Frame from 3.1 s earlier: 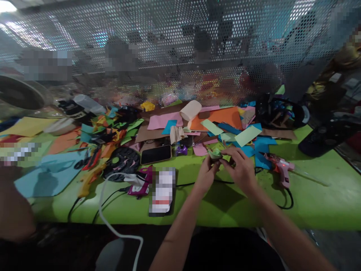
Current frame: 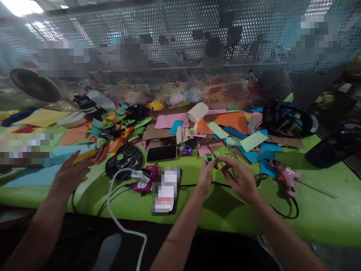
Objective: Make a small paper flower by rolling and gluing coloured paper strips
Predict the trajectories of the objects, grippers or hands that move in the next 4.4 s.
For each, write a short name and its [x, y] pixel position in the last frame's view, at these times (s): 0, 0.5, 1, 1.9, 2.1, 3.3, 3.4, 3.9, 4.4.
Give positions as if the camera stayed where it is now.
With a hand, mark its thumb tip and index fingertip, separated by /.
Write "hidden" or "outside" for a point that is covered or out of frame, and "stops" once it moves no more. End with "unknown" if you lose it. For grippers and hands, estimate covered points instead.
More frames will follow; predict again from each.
left hand: [213, 160]/[214, 158] [213, 159]/[214, 159] [213, 160]/[216, 159] [216, 160]/[217, 158] [222, 162]/[217, 156] [216, 163]/[216, 159] [215, 163]/[215, 158] [216, 162]/[217, 159] [220, 164]/[216, 157]

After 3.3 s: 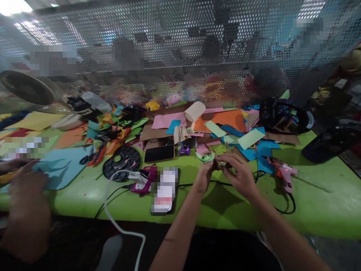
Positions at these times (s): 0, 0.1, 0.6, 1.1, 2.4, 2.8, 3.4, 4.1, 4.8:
green rolled paper flower: [207, 157] [207, 158] [209, 158] [211, 158] [218, 155] [215, 155] [210, 154] stops
left hand: [213, 162]/[213, 158] [213, 162]/[213, 157] [213, 161]/[215, 158] [218, 163]/[214, 155] [224, 167]/[218, 163] [220, 160]/[219, 157] [213, 157]/[215, 162] [216, 158]/[214, 163] [215, 159]/[215, 163]

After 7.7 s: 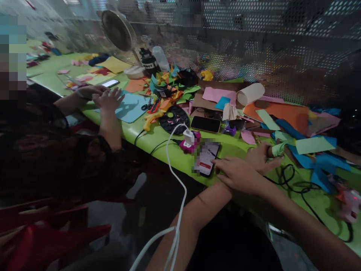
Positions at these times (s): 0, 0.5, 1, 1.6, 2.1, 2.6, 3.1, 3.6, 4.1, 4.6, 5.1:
green rolled paper flower: [277, 151] [264, 137] [268, 137] [268, 138] [268, 139] [267, 141] stops
left hand: [280, 159]/[277, 152] [268, 145]/[263, 144] [274, 143]/[270, 148] [274, 146]/[271, 149] [275, 146]/[271, 148] [277, 149]/[270, 153] [276, 149]/[269, 153] [276, 150]/[269, 152] stops
right hand: [219, 174]/[215, 172] [265, 159]/[260, 157] [283, 156]/[277, 148] [280, 156]/[273, 150] [288, 154]/[283, 148] [283, 154]/[277, 149] [283, 155]/[278, 151] [281, 155]/[274, 152] [285, 155]/[279, 153] [279, 156]/[273, 154] [277, 155]/[274, 155]

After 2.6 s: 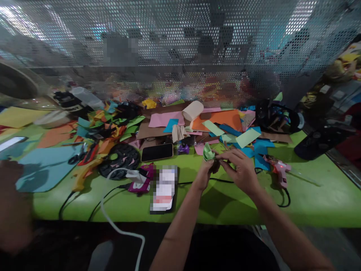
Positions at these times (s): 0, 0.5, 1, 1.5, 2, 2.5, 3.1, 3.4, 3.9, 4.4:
green rolled paper flower: [208, 154] [208, 153] [209, 153] [209, 153] [210, 154] [211, 153] [214, 156] stops
left hand: [216, 159]/[217, 162] [215, 159]/[216, 162] [217, 159]/[216, 161] [215, 159]/[217, 160] [217, 159]/[218, 156] [218, 159]/[218, 158] [218, 162]/[216, 153] stops
right hand: [222, 161]/[216, 159] [222, 161]/[217, 161] [221, 162]/[216, 161] [224, 161]/[219, 161] [222, 162]/[217, 163] [221, 162]/[219, 162] [218, 162]/[222, 159] stops

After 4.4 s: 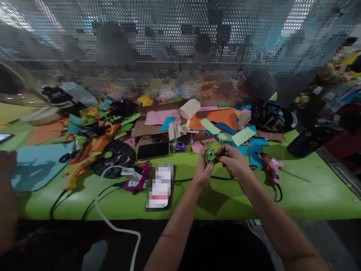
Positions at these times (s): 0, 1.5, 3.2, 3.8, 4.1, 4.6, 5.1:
right hand: [217, 159]/[218, 154] [217, 159]/[209, 158] [218, 156]/[218, 157] [221, 161]/[217, 161] stops

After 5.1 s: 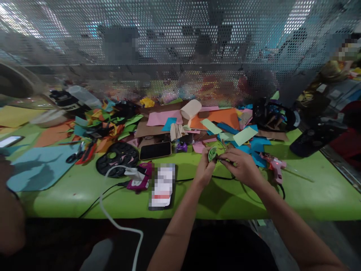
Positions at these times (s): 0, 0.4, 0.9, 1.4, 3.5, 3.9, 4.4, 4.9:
pink hot glue gun: [277, 165] [277, 165] [277, 165] [277, 165] [282, 151] [247, 159] [243, 159] [241, 159]
right hand: [222, 160]/[218, 160] [222, 161]/[217, 161] [221, 160]/[216, 160] [221, 160]/[218, 159] [271, 164]/[272, 167] [245, 170]/[240, 166] [239, 168]/[239, 171] [238, 170]/[233, 169]

